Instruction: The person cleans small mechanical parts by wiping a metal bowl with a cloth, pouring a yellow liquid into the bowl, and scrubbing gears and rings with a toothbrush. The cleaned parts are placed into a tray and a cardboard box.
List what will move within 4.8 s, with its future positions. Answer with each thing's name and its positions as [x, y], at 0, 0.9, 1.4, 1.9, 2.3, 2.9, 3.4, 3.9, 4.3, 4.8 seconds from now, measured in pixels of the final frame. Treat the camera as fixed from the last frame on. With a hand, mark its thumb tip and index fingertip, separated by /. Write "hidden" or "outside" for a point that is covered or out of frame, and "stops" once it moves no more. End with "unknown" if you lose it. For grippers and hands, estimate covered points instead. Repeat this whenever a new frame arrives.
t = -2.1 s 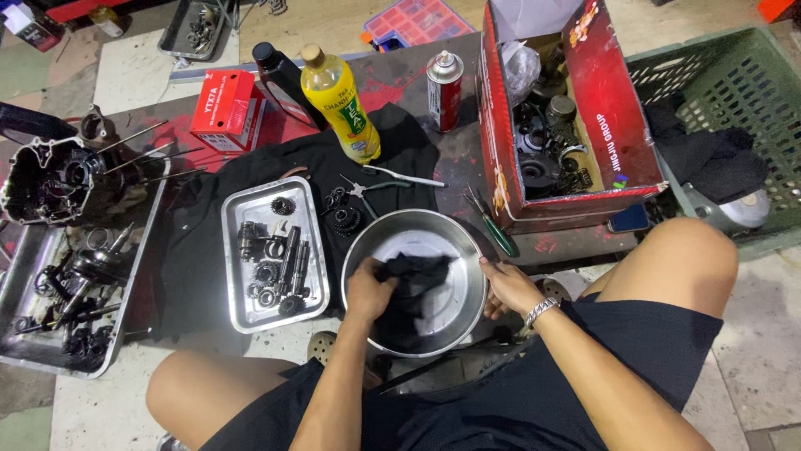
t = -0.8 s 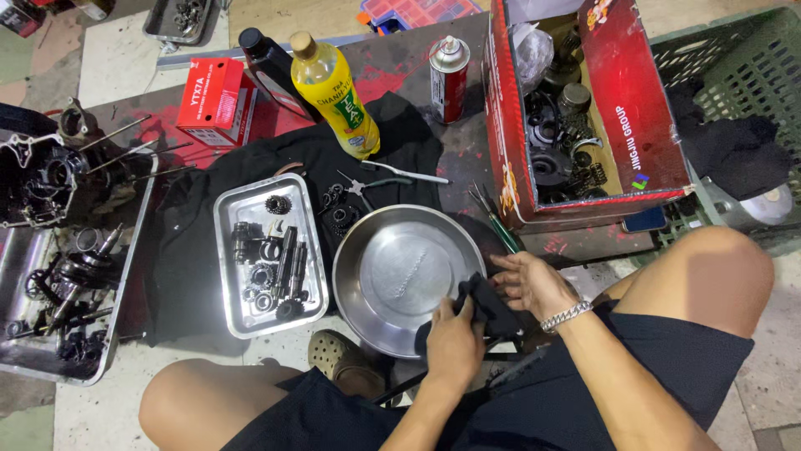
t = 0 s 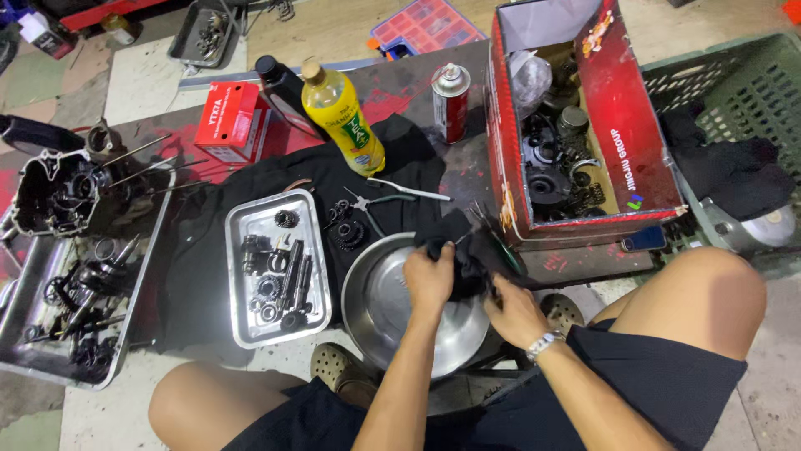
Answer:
round metal bowl: [414, 304] [426, 294] [420, 299] [419, 297] [420, 296] [414, 301] [412, 285] [413, 269] [412, 279] [411, 278]
small black wiping cloth: [466, 257] [347, 291] [419, 264] [427, 356] [412, 296] [471, 272] [427, 222] [461, 306] [362, 251] [416, 340]
left hand: [450, 242]/[441, 250] [359, 312]/[358, 313] [438, 270]/[434, 240] [426, 380]/[428, 364] [398, 293]/[403, 274] [477, 290]/[466, 272] [427, 210]/[413, 219] [456, 319]/[455, 294] [369, 285]/[378, 263] [415, 359]/[421, 334]
right hand: [487, 300]/[492, 276] [482, 262]/[487, 261] [484, 262]/[482, 254] [482, 257]/[485, 252] [481, 256]/[483, 251] [480, 267]/[472, 256] [477, 283]/[476, 262] [475, 271]/[471, 262] [469, 273]/[469, 258] [475, 271]/[477, 255]

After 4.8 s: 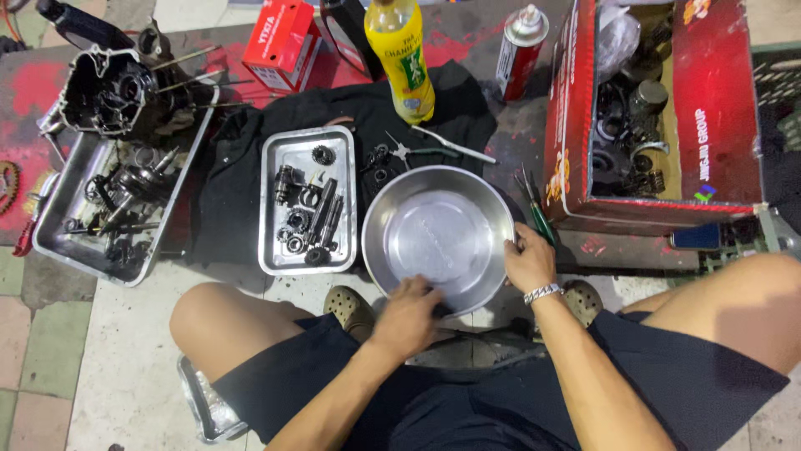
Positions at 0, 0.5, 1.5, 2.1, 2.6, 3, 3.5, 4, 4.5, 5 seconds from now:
round metal bowl: [438, 241] [440, 246] [437, 261] [458, 202] stops
small black wiping cloth: [436, 304] [364, 238] hidden [451, 275] outside hidden hidden hidden hidden hidden
yellow tea bottle: [402, 56] [402, 56] [402, 56] [402, 56] [402, 56] [402, 56] outside [515, 269] [520, 249] [524, 244]
gold bottle cap: outside outside outside outside outside outside outside [465, 220] [472, 221] [465, 211]
left hand: [432, 323]/[442, 298] [358, 252]/[370, 233] [419, 283]/[417, 284] [459, 269]/[446, 249] [470, 267]/[465, 250] [391, 67]/[354, 34] outside [470, 244]/[468, 210] [482, 205]/[463, 212] [471, 205]/[463, 211]
right hand: [507, 243]/[512, 227] [506, 244]/[512, 227] [510, 245]/[513, 238] [515, 263]/[538, 233] outside outside [488, 159]/[549, 41] [508, 306]/[497, 263] [509, 275]/[527, 217] [509, 268]/[523, 221]

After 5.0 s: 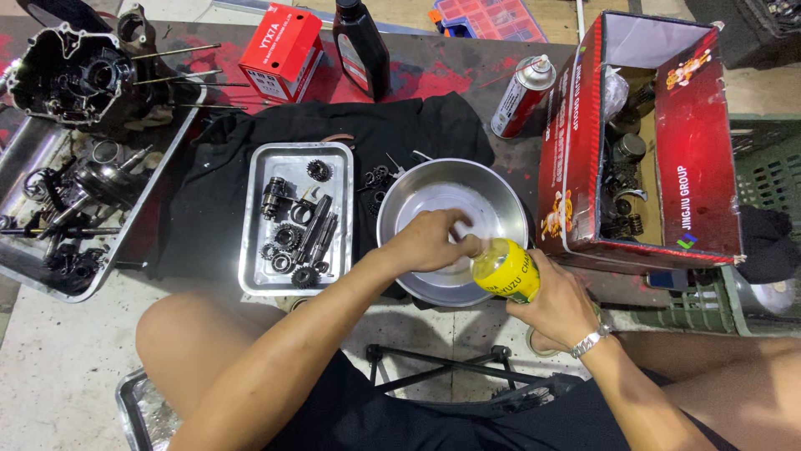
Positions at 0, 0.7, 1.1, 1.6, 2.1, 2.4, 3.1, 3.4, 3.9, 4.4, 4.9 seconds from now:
yellow tea bottle: [519, 279] [518, 282] [532, 292] [538, 293] [542, 295] [542, 295] [534, 289] [516, 275] [520, 278] [509, 283] [505, 280]
left hand: [483, 241]/[471, 245] [464, 216]/[436, 240] [452, 208]/[425, 226] [452, 210]/[424, 225] [452, 213]/[422, 228] [451, 214]/[423, 227] [453, 222]/[438, 221] [470, 242]/[465, 230] [471, 231]/[458, 239] [476, 249]/[465, 240] [484, 240]/[461, 239]

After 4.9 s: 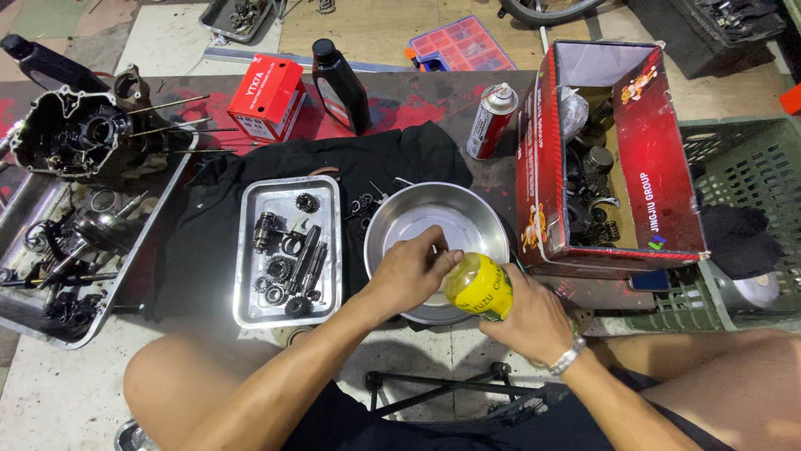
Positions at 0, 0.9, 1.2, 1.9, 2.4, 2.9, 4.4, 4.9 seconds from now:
yellow tea bottle: [489, 293] [447, 41] [463, 61] [452, 78] stops
gold bottle cap: [447, 261] hidden hidden [471, 12] [471, 12] hidden hidden hidden
bunch of small metal rings and gears: [362, 207] [362, 207] [362, 207] [362, 199] [367, 199] [370, 211] [433, 270] [433, 270]
left hand: [462, 256]/[442, 256] [397, 268]/[382, 254] [388, 264]/[367, 250] [363, 210]/[359, 192] [361, 208]/[357, 200] [367, 208]/[365, 203] [406, 280]/[408, 274] [374, 273]/[363, 251]
right hand: [485, 323]/[503, 276] [427, 54]/[474, 11] [445, 63]/[491, 32] [443, 299]/[436, 272] [449, 293]/[440, 267] [460, 302]/[454, 274] [468, 289]/[453, 286] [483, 293]/[480, 294]

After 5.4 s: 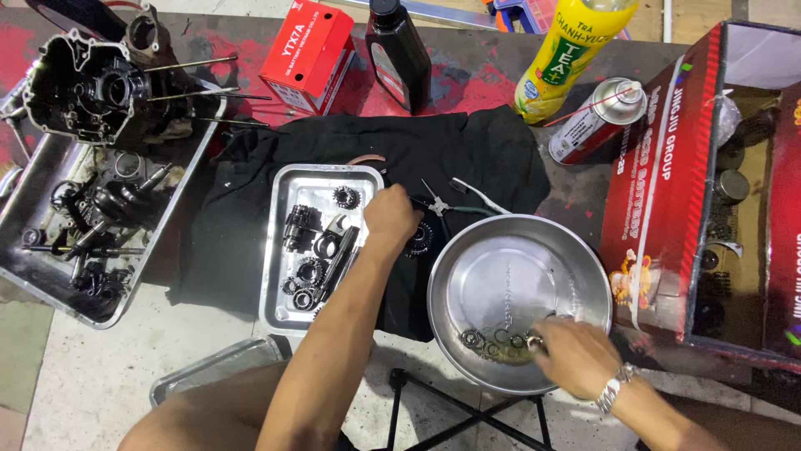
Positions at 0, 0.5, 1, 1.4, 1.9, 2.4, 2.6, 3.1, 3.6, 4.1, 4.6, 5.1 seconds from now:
round metal bowl: [518, 303] [513, 296] [502, 285] [519, 310] [520, 308] [496, 282] [482, 286] [487, 279] stops
bunch of small metal rings and gears: [503, 340] [503, 340] [503, 340] [503, 340] [503, 340] [503, 340] [503, 344] [503, 356] [509, 347] [502, 354] [506, 339] [501, 341]
left hand: [418, 215]/[401, 205] [424, 214]/[406, 202] [459, 267]/[461, 257] [419, 258]/[432, 219] [416, 243]/[422, 200] [420, 243]/[429, 223] [507, 331]/[527, 314] [458, 333]/[468, 305] [473, 325]/[479, 312] [461, 326]/[480, 312] [468, 327]/[466, 303] [453, 320]/[458, 304]
right hand: [536, 358]/[537, 337] [506, 386]/[479, 357] [518, 379]/[507, 361] [529, 399]/[532, 397] [529, 401]/[526, 396] [521, 379]/[523, 362] [544, 349]/[544, 328] [509, 355]/[497, 319] [524, 332]/[516, 316] [516, 352]/[510, 319] [522, 325]/[517, 314] [530, 316]/[505, 277]

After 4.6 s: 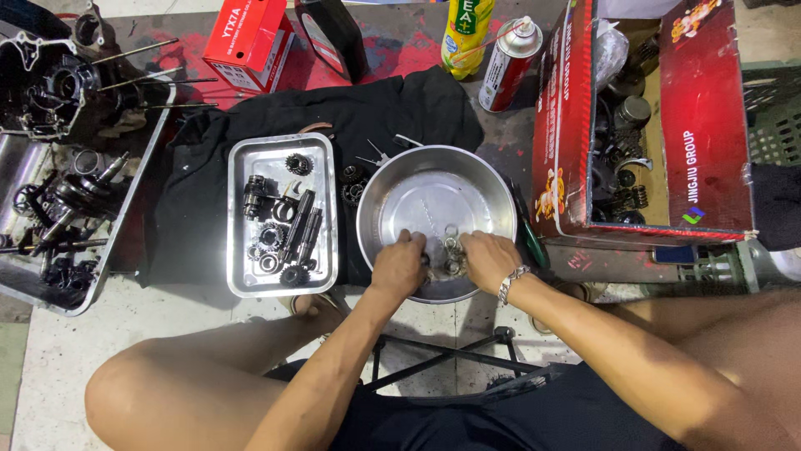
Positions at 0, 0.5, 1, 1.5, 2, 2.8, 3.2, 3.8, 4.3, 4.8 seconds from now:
bunch of small metal rings and gears: [447, 261] [441, 260] [445, 261] [440, 260] [430, 267] [446, 264] [454, 270] [457, 288] [445, 293] [447, 289]
left hand: [425, 269]/[421, 247] [412, 265]/[415, 251] [437, 277]/[436, 250] [417, 274]/[416, 265] [403, 253]/[400, 248] [455, 289]/[439, 262] [457, 294]/[452, 270] [453, 318]/[457, 286] [429, 326]/[451, 294] [434, 309]/[450, 291]
right hand: [474, 260]/[468, 251] [477, 249]/[451, 217] [464, 277]/[455, 253] [480, 256]/[467, 248] [460, 272]/[455, 257] [462, 272]/[456, 257] [467, 266]/[460, 265] [469, 262]/[467, 259] [467, 268]/[465, 260] [481, 280]/[479, 296]

